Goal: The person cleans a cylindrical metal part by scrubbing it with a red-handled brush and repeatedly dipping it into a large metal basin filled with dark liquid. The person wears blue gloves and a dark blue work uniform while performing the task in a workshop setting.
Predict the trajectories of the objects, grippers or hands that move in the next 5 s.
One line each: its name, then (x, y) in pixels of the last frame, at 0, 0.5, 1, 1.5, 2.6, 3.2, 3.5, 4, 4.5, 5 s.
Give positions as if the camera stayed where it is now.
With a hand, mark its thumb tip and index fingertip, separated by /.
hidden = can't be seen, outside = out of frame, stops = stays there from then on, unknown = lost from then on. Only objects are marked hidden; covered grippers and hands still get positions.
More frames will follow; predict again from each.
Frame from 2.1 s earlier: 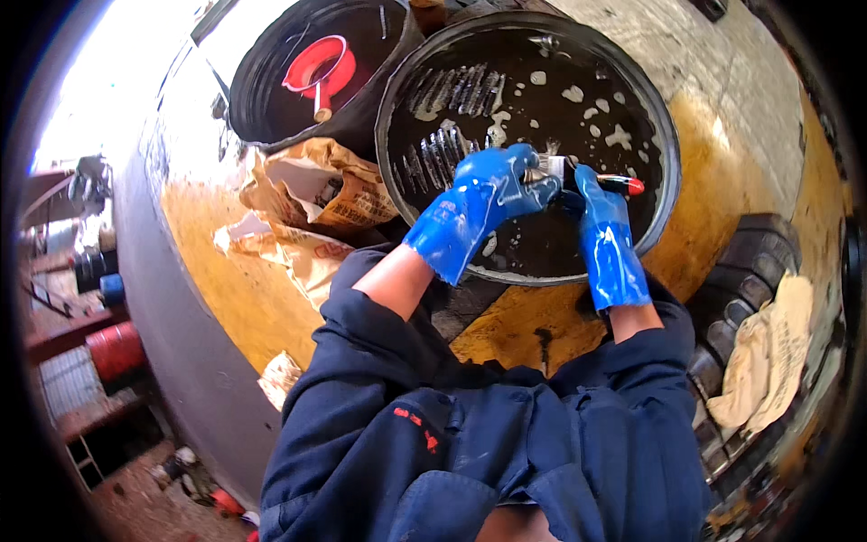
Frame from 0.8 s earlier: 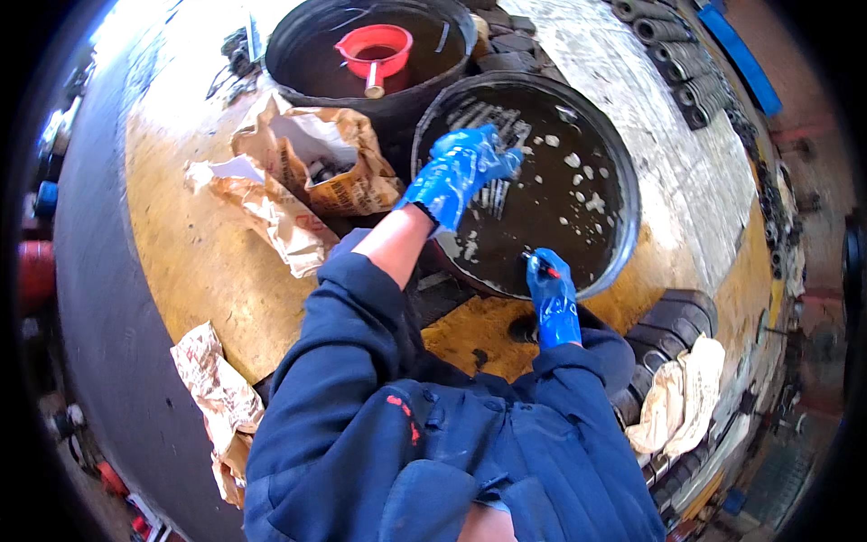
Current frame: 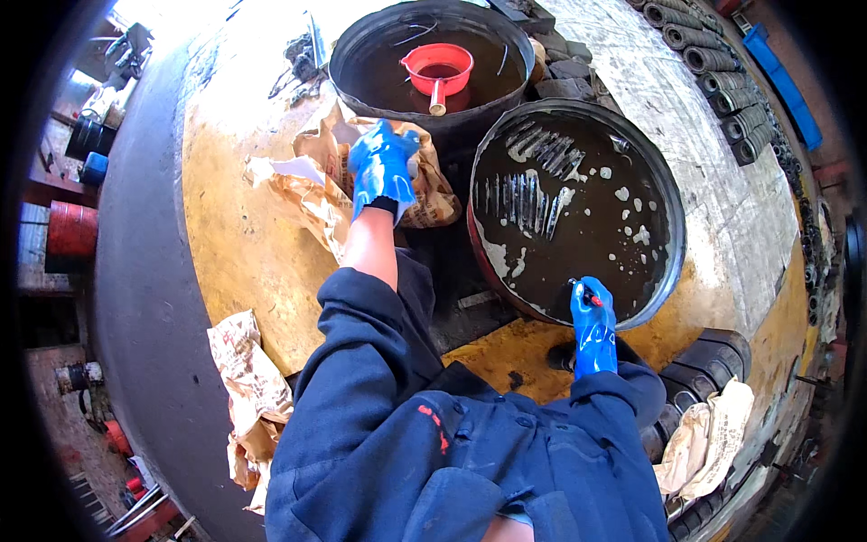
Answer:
red-handled brush: (587, 294) (579, 293) (564, 293) (546, 296) (541, 292) (540, 289) (539, 288) stops
left hand: (418, 135)/(395, 135) (506, 144)/(493, 139) (597, 223)/(584, 185) (575, 200)/(567, 188) (568, 213)/(563, 200) (613, 218)/(604, 213) (595, 203)/(593, 201) (580, 204)/(580, 200) (581, 201)/(583, 197) (593, 209)/(599, 203)
right hand: (577, 284)/(583, 280) (577, 285)/(584, 283) (568, 284)/(575, 284) (553, 292)/(562, 289) (549, 289)/(561, 281) (546, 288)/(561, 278) (546, 292)/(566, 273) (546, 289)/(559, 277) stops

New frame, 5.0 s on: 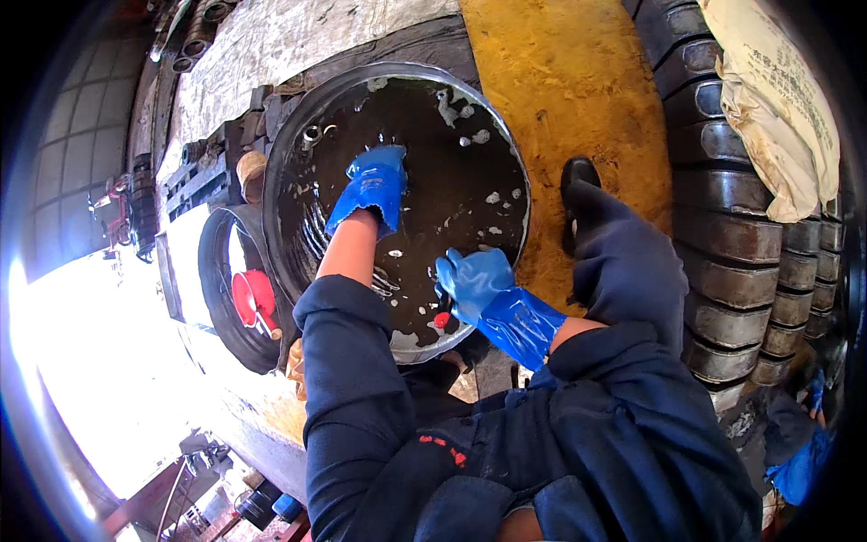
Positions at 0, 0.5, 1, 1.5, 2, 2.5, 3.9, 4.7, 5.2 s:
red-handled brush: (443, 306) (445, 290) (429, 229) (434, 218) (438, 241) (436, 236) (428, 244) (437, 236) (423, 236)
cylindrical metal part: hidden (375, 189) (395, 260) (414, 257) (422, 272) (416, 276) (413, 275) (420, 271) (411, 275)
left hand: (396, 174)/(396, 155) (380, 196)/(374, 199) (377, 271)/(396, 262) (400, 268)/(412, 268) (446, 281)/(430, 270) (431, 282)/(411, 269) (442, 285)/(424, 267) (426, 270)/(438, 274) (440, 284)/(419, 260)
right hand: (448, 293)/(445, 267) (452, 286)/(453, 273) (413, 244)/(427, 254) (416, 221)/(434, 231) (421, 253)/(441, 250) (418, 246)/(440, 245) (407, 254)/(425, 250) (426, 248)/(444, 243) (409, 237)/(427, 235)

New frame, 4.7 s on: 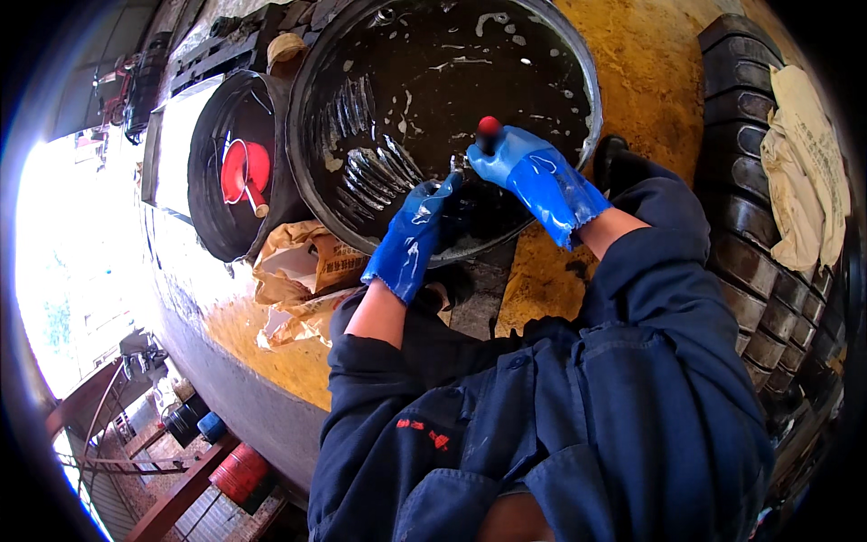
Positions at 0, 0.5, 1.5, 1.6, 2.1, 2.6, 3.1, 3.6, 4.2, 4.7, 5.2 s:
red-handled brush: (485, 145) (476, 136) (511, 98) (493, 103) (491, 98) (495, 96) (480, 102) (490, 108) (519, 106) (507, 121) (465, 124)
cylindrical metal part: (451, 176) (432, 183) (432, 144) (419, 152) (410, 160) (406, 158) (406, 162) (427, 148) (450, 127) (423, 146) (420, 163)
left hand: (460, 175)/(467, 186) (461, 200)/(444, 172) (412, 153)/(418, 148) (398, 154)/(409, 150) (382, 154)/(407, 162) (380, 154)/(404, 164) (380, 159)/(399, 162) (400, 158)/(415, 148) (471, 148)/(452, 115) (451, 142)/(444, 133) (439, 179)/(426, 163)
right hand: (472, 151)/(487, 155) (464, 131)/(479, 138) (493, 91)/(496, 105) (480, 93)/(482, 109) (468, 98)/(463, 103) (470, 95)/(474, 112) (461, 104)/(464, 118) (478, 100)/(483, 116) (490, 107)/(484, 113) (487, 120)/(494, 126) (451, 120)/(445, 123)

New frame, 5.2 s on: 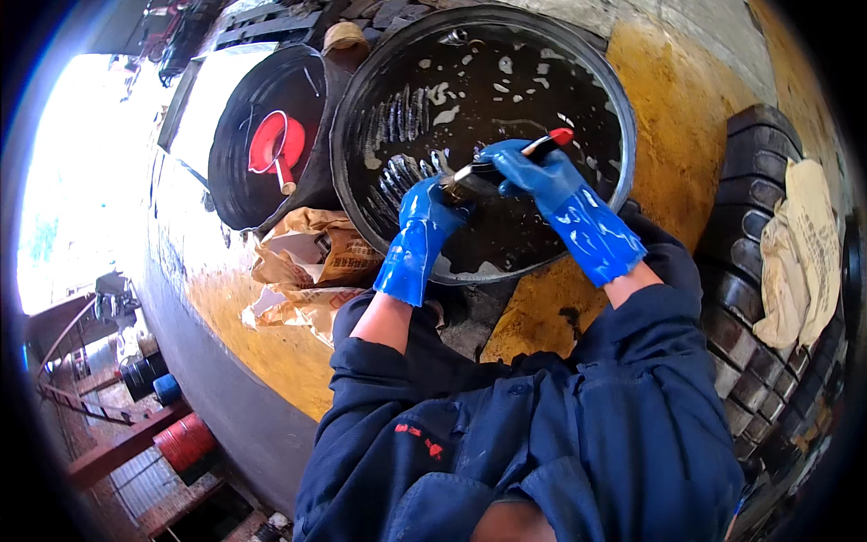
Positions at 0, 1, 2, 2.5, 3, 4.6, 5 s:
red-handled brush: (512, 160) (529, 165) (518, 184) (514, 178) (538, 171) (541, 201) (555, 195)
cylindrical metal part: (455, 184) (446, 192) (461, 203) (469, 206) (445, 189) (386, 163) (396, 177)
left hand: (469, 203)/(460, 185) (458, 198)/(453, 182) (478, 223)/(480, 202) (481, 228)/(484, 208) (455, 190)/(452, 178) (404, 170)/(383, 154) (381, 163)/(364, 163)
right hand: (502, 153)/(494, 154) (519, 164)/(530, 175) (505, 196)/(486, 182) (497, 190)/(492, 183) (523, 171)/(536, 178) (530, 203)/(535, 199) (540, 201)/(543, 196)

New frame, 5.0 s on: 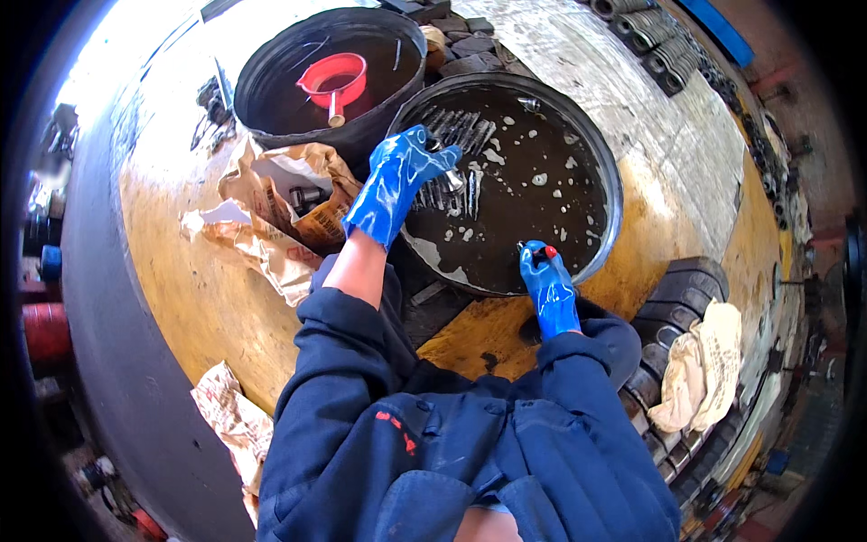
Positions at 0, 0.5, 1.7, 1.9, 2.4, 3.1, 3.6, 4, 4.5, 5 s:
red-handled brush: (538, 252) (543, 252) (546, 246) (548, 250) (548, 261) (514, 255) (484, 264) (476, 272) (458, 271) (460, 265)
cylindrical metal part: (448, 171) (457, 151) (303, 151) (226, 193) hidden hidden hidden hidden hidden hidden
left hand: (451, 154)/(426, 145) (444, 133)/(425, 131) (303, 137)/(295, 141) (224, 181)/(214, 186) (222, 225)/(209, 225) (495, 187)/(485, 164) (541, 193)/(534, 162) (566, 179)/(553, 160) (558, 160)/(559, 155) (559, 171)/(559, 165)
right hand: (525, 251)/(527, 249) (527, 251)/(528, 250) (535, 250)/(535, 247) (530, 250)/(531, 245) (532, 257)/(533, 250) (517, 261)/(518, 257) (503, 273)/(498, 273) (494, 276)/(491, 277) (479, 273)/(477, 274) (480, 265)/(480, 267)

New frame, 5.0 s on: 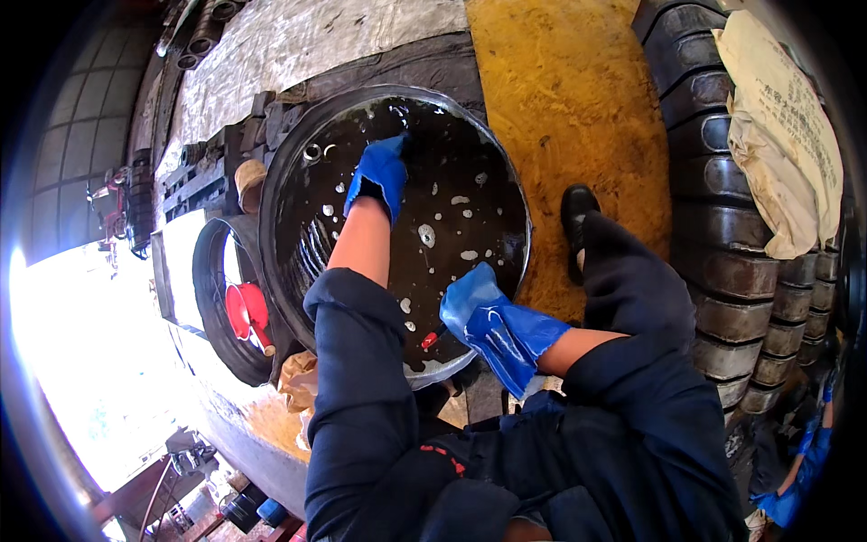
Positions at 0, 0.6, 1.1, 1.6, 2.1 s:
left hand: (409, 147)/(407, 135) (410, 150)/(392, 123) (411, 152)/(403, 138) (399, 162)/(410, 143) (391, 174)/(395, 155)

